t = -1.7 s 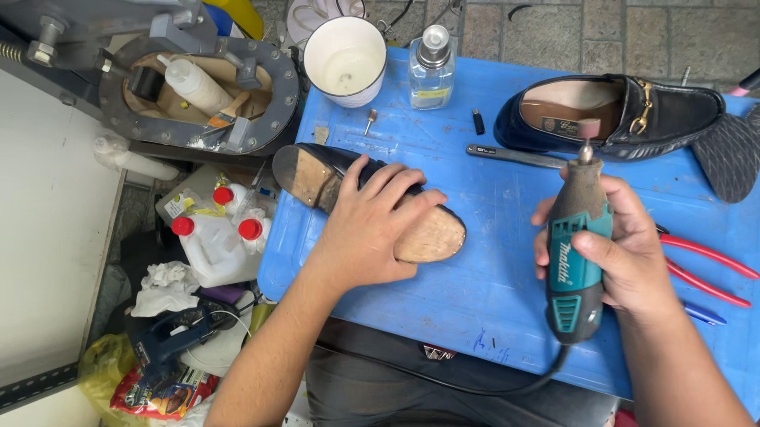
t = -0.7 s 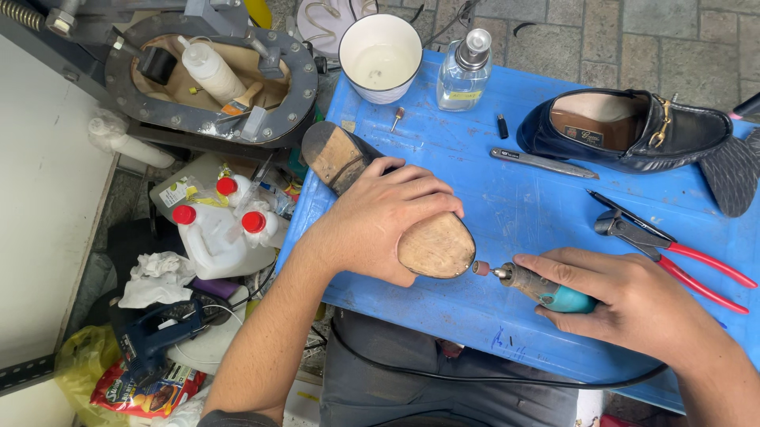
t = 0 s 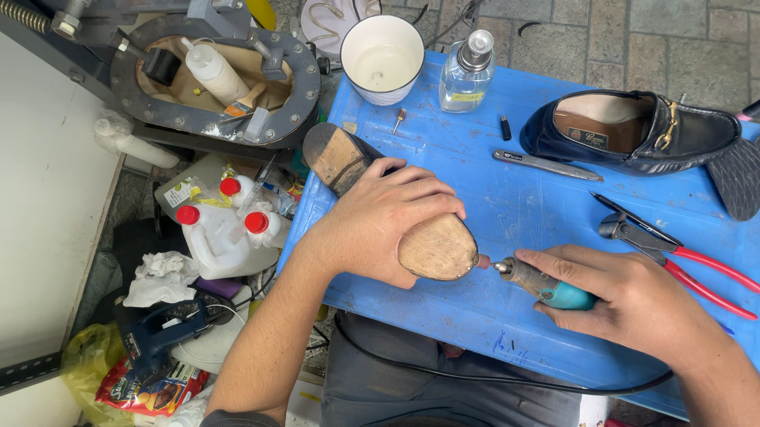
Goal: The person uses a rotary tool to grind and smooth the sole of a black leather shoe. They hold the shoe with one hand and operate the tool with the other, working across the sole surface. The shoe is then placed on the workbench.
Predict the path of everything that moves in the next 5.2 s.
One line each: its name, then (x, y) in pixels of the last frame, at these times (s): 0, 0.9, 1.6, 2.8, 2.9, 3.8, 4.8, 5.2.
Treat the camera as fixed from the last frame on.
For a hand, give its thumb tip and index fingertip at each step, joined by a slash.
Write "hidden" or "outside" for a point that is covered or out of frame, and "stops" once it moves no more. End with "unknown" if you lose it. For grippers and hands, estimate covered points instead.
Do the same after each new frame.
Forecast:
black leather loafer with gold buckle: (388, 202) (387, 203) (388, 201) (415, 198) (417, 200) (404, 214) (440, 215) (447, 212)
teal Makita rotary tool: (570, 293) (566, 294) (563, 300) (629, 236) (626, 241) (589, 252) stops
left hand: (406, 281)/(457, 217) (403, 282)/(457, 220) (406, 279)/(457, 218) (494, 247)/(502, 205) (493, 242)/(494, 212) (532, 322)/(503, 284) (488, 251)/(468, 197) (470, 228)/(468, 181)
right hand: (540, 319)/(518, 255) (542, 322)/(517, 261) (541, 330)/(513, 267) (680, 213)/(664, 172) (687, 216)/(662, 179) (648, 233)/(636, 193) stops

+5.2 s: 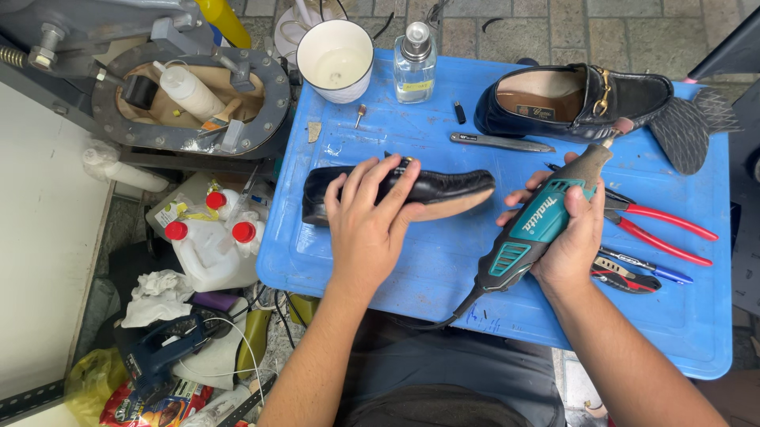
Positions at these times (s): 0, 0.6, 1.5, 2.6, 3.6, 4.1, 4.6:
black leather loafer with gold buckle: (401, 193) (394, 174) (391, 175) (391, 175) (428, 225) (446, 212) (465, 209)
teal Makita rotary tool: (540, 219) (554, 214) (295, 210) (366, 129) stops
left hand: (423, 206)/(416, 163) (398, 205)/(404, 172) (276, 255)/(261, 198) (330, 151)/(334, 117) (387, 211)/(353, 160) (422, 225)/(415, 198) (404, 201)/(405, 185)
right hand: (577, 187)/(571, 157) (588, 189)/(593, 156) (432, 355)/(416, 334) (422, 214)/(409, 159) (480, 209)/(463, 234) (470, 204)/(477, 168) (485, 215)/(499, 147)

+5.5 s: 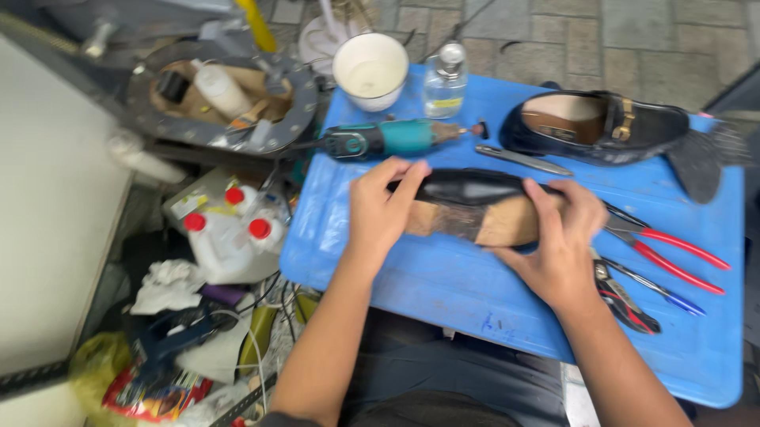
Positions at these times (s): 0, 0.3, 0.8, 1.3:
black leather loafer with gold buckle: (475, 209) (453, 208) (432, 240) (432, 240)
left hand: (422, 165)/(418, 173) (373, 143)/(386, 176) (282, 155)/(292, 171) (265, 242)/(235, 219)
right hand: (492, 254)/(528, 188) (518, 258)/(488, 232) (344, 366)/(325, 322) (275, 200)/(254, 195)

